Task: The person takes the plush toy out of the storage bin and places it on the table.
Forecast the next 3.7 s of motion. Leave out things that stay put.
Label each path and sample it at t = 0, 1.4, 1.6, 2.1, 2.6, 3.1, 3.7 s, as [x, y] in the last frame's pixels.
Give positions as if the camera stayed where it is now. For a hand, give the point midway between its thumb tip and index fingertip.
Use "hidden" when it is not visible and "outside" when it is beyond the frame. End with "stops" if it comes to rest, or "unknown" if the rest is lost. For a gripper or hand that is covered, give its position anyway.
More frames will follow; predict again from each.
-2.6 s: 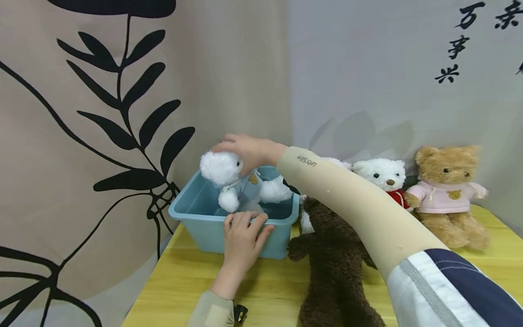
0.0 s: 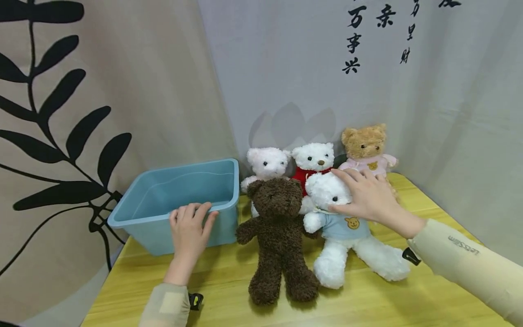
white teddy bear in blue shirt: [345, 224] [345, 223] [347, 224] [336, 229] [331, 231] [334, 213] [334, 213]
right hand: [326, 188] [327, 190] [335, 191] [336, 219] [327, 221] [317, 194] [318, 182]

